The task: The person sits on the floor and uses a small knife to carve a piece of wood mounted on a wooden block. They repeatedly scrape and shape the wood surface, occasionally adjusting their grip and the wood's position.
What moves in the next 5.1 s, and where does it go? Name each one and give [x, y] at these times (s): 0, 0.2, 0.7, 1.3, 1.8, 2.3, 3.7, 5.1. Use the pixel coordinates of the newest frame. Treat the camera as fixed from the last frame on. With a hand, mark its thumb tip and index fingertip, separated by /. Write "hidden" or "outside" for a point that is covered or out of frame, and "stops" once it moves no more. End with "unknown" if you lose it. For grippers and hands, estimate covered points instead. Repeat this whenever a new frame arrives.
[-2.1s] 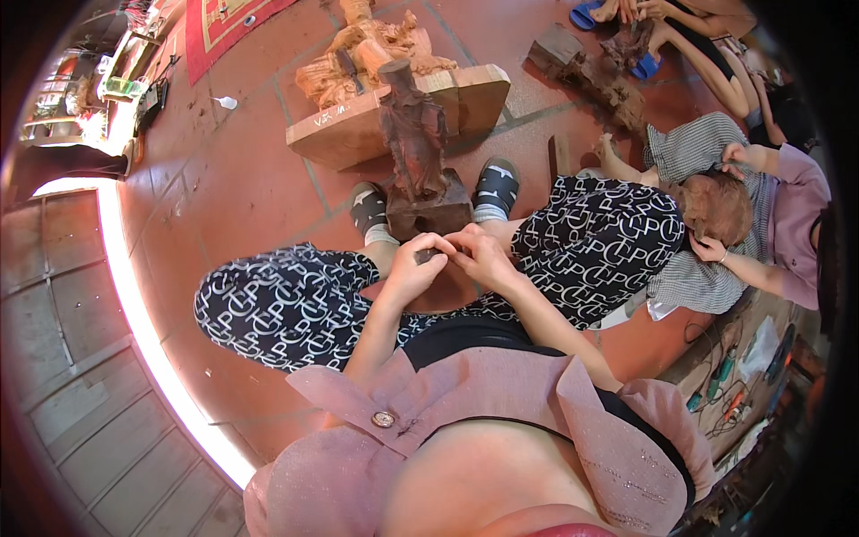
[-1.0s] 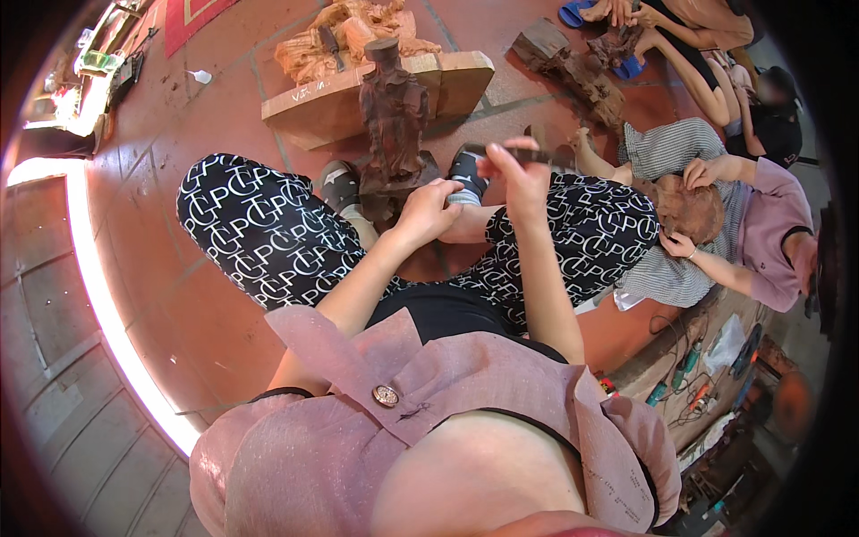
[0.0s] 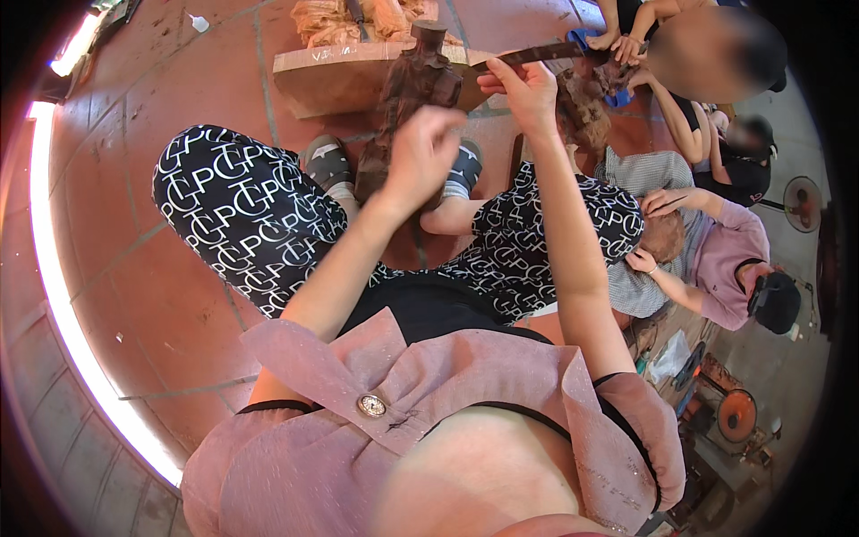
flat metal carving knife: [528, 56] [499, 48] [500, 49] [522, 30] [494, 32] [484, 28] [504, 91] [496, 88]
left hand: [454, 135]/[460, 118] [490, 51]/[496, 38] [496, 57]/[495, 48] [535, 39]/[512, 24] [499, 49]/[479, 31] [489, 42]/[476, 28] [434, 153]/[432, 143] [433, 155]/[431, 149]
right hand: [488, 63]/[488, 62] [460, 75]/[472, 69] [459, 78]/[473, 81] [485, 52]/[486, 56] [459, 70]/[472, 71] [457, 66]/[470, 65] [469, 74]/[474, 81] [460, 75]/[461, 84]

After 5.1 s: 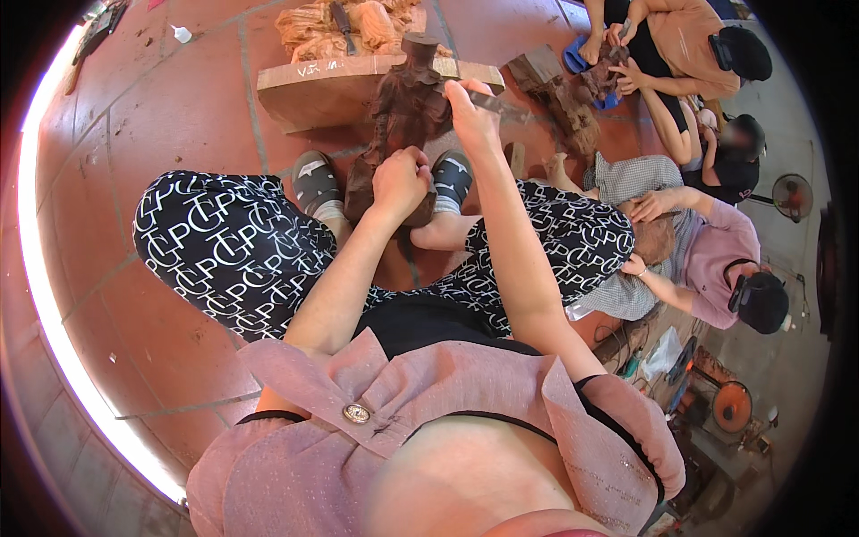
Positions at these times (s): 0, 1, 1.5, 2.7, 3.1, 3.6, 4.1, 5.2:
flat metal carving knife: [489, 102] [518, 120] [518, 113] [490, 68] [471, 35] [467, 40] [574, 177] [502, 111]
dark wooden statue: [401, 125] [403, 125] [402, 127] [402, 126] [403, 126] [402, 127] [418, 128] [440, 121]
left hand: [424, 171]/[421, 165] [425, 169]/[423, 164] [423, 167]/[423, 162] [424, 167]/[424, 162] [424, 165]/[424, 159] [424, 162]/[424, 158] [419, 110]/[403, 73] [534, 166]/[552, 139]
right hand: [453, 89]/[452, 98] [486, 97]/[481, 107] [474, 99]/[477, 104] [444, 65]/[448, 67] [433, 55]/[442, 59] [435, 60]/[448, 66] [553, 158]/[550, 162] [485, 107]/[488, 100]

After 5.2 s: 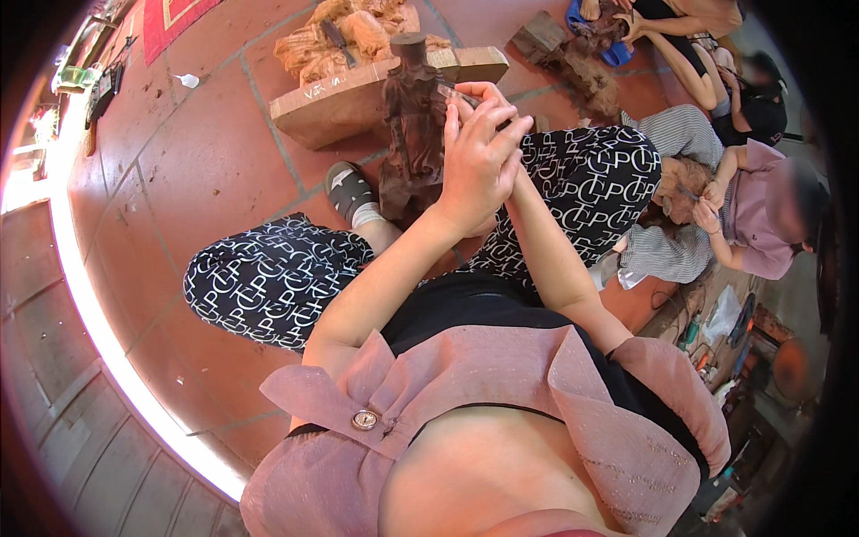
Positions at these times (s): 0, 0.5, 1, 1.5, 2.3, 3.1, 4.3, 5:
left hand: [517, 154]/[526, 122] [501, 140]/[508, 105] [504, 147]/[506, 101] [506, 146]/[507, 98] [513, 143]/[505, 90] unknown
right hand: [453, 103]/[458, 91] [449, 107]/[453, 98] [452, 105]/[456, 98] [452, 92]/[456, 87] [454, 84]/[459, 79] [456, 85]/[462, 82] [452, 91]/[461, 89] [451, 96]/[461, 93]

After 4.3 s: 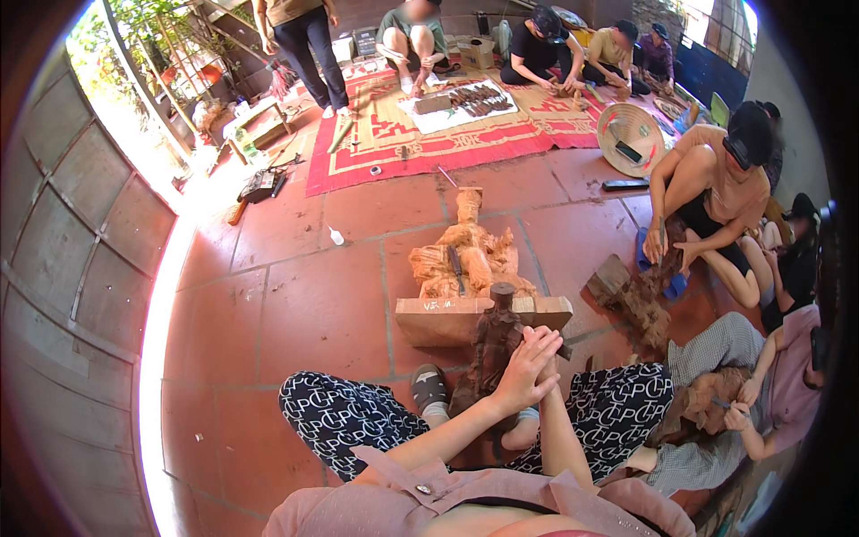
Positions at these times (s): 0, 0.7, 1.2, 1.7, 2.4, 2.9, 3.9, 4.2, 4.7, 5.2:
flat metal carving knife: [548, 344] [546, 345] [543, 351] [537, 359] [536, 362] [527, 356] [544, 345] [566, 335] [531, 305] [532, 318]
left hand: [554, 377]/[558, 339] [551, 377]/[549, 337] [548, 378]/[546, 341] [537, 378]/[545, 355] [538, 380]/[544, 359] [533, 378]/[539, 358] [546, 383]/[545, 352] [544, 376]/[518, 334] [502, 387]/[504, 357] [500, 386]/[502, 361]
right hand: [526, 332]/[532, 332] [525, 336]/[532, 335] [519, 335]/[525, 335] [512, 334]/[516, 335] [512, 332]/[515, 335] [509, 322]/[511, 326] [526, 335]/[529, 339] [543, 322]/[545, 326] [515, 321]/[515, 313] [516, 331]/[519, 322]

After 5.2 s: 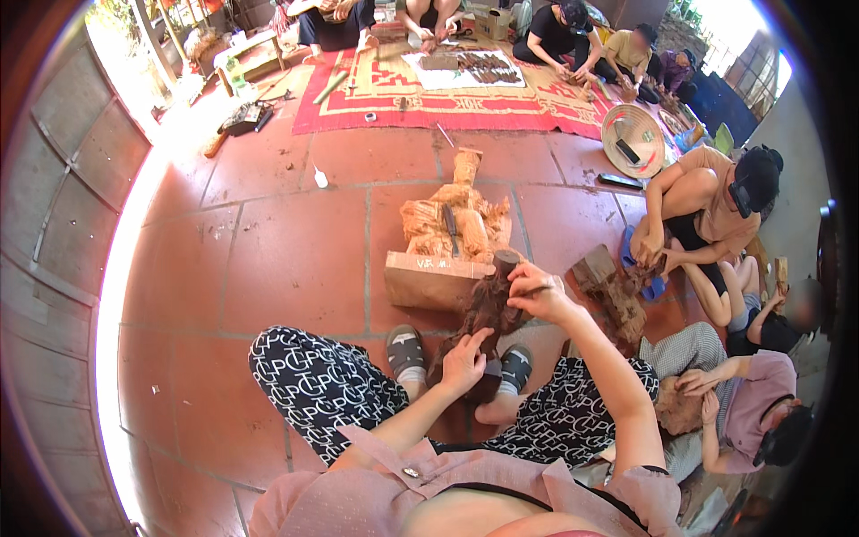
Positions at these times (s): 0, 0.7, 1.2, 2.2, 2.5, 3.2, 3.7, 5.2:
flat metal carving knife: [532, 290] [538, 294] [536, 283] [539, 289] [538, 290] [537, 286] [521, 292] [431, 329]
dark wooden statue: [481, 325] [479, 323] [481, 319] [482, 321] [483, 321] [486, 320] [483, 318] [493, 342]
left hand: [484, 356]/[490, 330] [484, 356]/[489, 331] [482, 353]/[488, 329] [484, 353]/[490, 329] [484, 353]/[490, 329] [489, 354]/[492, 332] [487, 352]/[489, 330] [429, 324]/[428, 318]
right hand: [513, 301]/[517, 292] [515, 300]/[520, 296] [515, 293]/[518, 286] [517, 294]/[521, 289] [517, 294]/[519, 289] [510, 297]/[520, 293] [506, 296]/[513, 293] [523, 277]/[522, 269]

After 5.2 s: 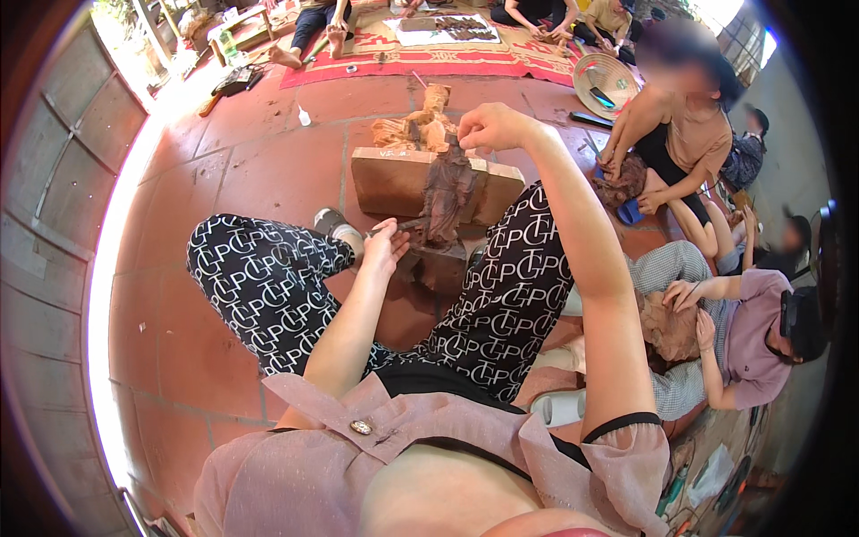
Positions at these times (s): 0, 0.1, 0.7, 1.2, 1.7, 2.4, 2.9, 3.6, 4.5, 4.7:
flat metal carving knife: [396, 228] [401, 229] [400, 226] [397, 216] [403, 201] [413, 187] [401, 191] stops
left hand: [393, 222]/[393, 218] [400, 224]/[399, 219] [405, 221]/[408, 217] [402, 209]/[402, 211] [404, 199]/[407, 193] [414, 185]/[416, 180] [407, 187]/[408, 182] [415, 186]/[416, 181] [409, 188]/[410, 184] [407, 188]/[407, 184]
right hand: [467, 144]/[467, 141] [463, 140]/[464, 138] [463, 145]/[463, 144] [462, 154]/[454, 143] [466, 146]/[451, 131] [461, 157]/[453, 140] [463, 157]/[455, 141] [462, 157]/[456, 141] [452, 156]/[447, 142] [445, 152]/[446, 138]

